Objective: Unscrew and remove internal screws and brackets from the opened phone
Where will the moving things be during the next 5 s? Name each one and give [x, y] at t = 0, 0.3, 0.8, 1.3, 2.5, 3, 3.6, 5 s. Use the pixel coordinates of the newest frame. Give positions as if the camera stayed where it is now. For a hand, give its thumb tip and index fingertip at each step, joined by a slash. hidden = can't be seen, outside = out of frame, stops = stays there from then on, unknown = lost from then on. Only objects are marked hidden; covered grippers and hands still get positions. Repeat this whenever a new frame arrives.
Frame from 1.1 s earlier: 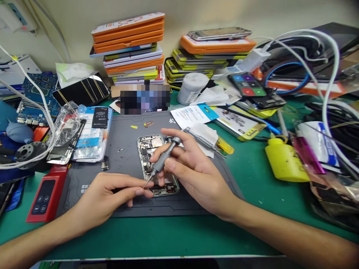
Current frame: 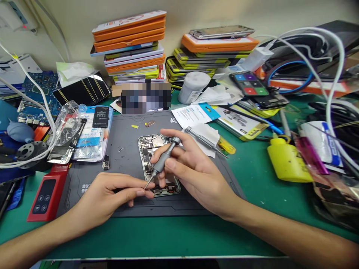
gray precision screwdriver: [164, 159] [164, 159] [163, 160] [165, 155] [169, 174] [162, 179] [161, 179] [154, 179]
left hand: [146, 190]/[155, 187] [145, 190]/[156, 186] [145, 192]/[157, 187] [145, 190]/[157, 187] [140, 193]/[149, 184] stops
right hand: [166, 158]/[162, 134] [166, 158]/[162, 134] [164, 159]/[160, 136] [167, 151]/[164, 131] [162, 183]/[173, 162] [161, 188]/[160, 169] [163, 188]/[161, 170] [169, 183]/[148, 172]

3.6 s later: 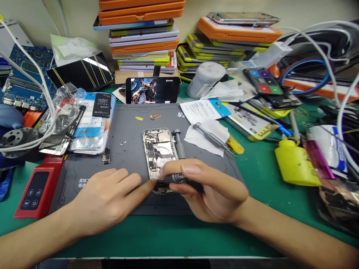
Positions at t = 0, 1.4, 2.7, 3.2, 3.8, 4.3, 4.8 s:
right hand: [171, 186]/[182, 169] [183, 182]/[163, 170] [190, 181]/[172, 175] [192, 181]/[172, 178] [190, 178]/[171, 171] [181, 179]/[169, 173] [181, 179]/[171, 175]

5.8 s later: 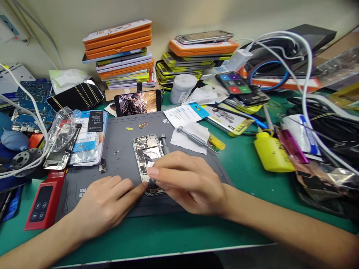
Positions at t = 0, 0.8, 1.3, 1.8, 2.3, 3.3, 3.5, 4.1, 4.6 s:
gray precision screwdriver: [153, 181] [147, 184] [164, 161] [158, 163] [158, 162] [157, 160] stops
left hand: [137, 194]/[145, 187] [131, 197]/[135, 201] [131, 182]/[135, 198] [139, 191]/[148, 194] [138, 190]/[148, 192] [136, 187]/[147, 187] stops
right hand: [165, 180]/[146, 177] [155, 186]/[142, 178] [167, 165]/[169, 129] [162, 166]/[159, 136] [162, 167]/[159, 140] [161, 164]/[160, 138] [161, 162]/[160, 138] stops

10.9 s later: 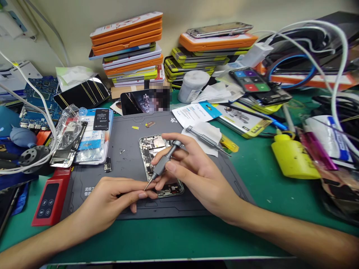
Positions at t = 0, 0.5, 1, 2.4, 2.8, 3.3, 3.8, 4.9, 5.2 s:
gray precision screwdriver: [164, 161] [164, 162] [164, 162] [163, 162] [163, 161] [184, 163] [164, 177] hidden hidden
left hand: [145, 192]/[157, 191] [146, 193]/[159, 192] [145, 194]/[158, 192] [147, 195]/[158, 193] [147, 196]/[159, 192] [135, 182]/[138, 186] [134, 185]/[137, 189] [137, 183]/[140, 193] [136, 184]/[139, 193]
right hand: [167, 161]/[163, 138] [166, 162]/[163, 139] [167, 162]/[164, 139] [166, 162]/[162, 140] [167, 161]/[161, 140] [177, 176]/[200, 140] [164, 185]/[163, 165] [168, 183]/[148, 183] [169, 186]/[147, 186]

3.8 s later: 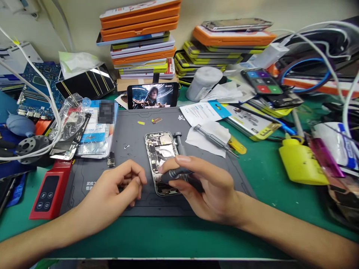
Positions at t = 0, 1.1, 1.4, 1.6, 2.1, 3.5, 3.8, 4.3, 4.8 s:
gray precision screwdriver: [177, 174] hidden hidden hidden [167, 174] [170, 177] hidden hidden hidden
left hand: [139, 181]/[142, 186] [142, 179]/[145, 190] [141, 181]/[144, 190] [142, 180]/[145, 190] [141, 182]/[144, 189] [144, 177]/[146, 190] [146, 179]/[147, 192] [145, 178]/[143, 195] [144, 178]/[143, 194]
right hand: [173, 183]/[181, 161] [179, 181]/[161, 179] [181, 184]/[160, 182] [180, 183]/[162, 181] [163, 183]/[163, 157] [174, 184]/[163, 167] [174, 186]/[152, 185] [173, 185]/[153, 181] [173, 184]/[154, 179]

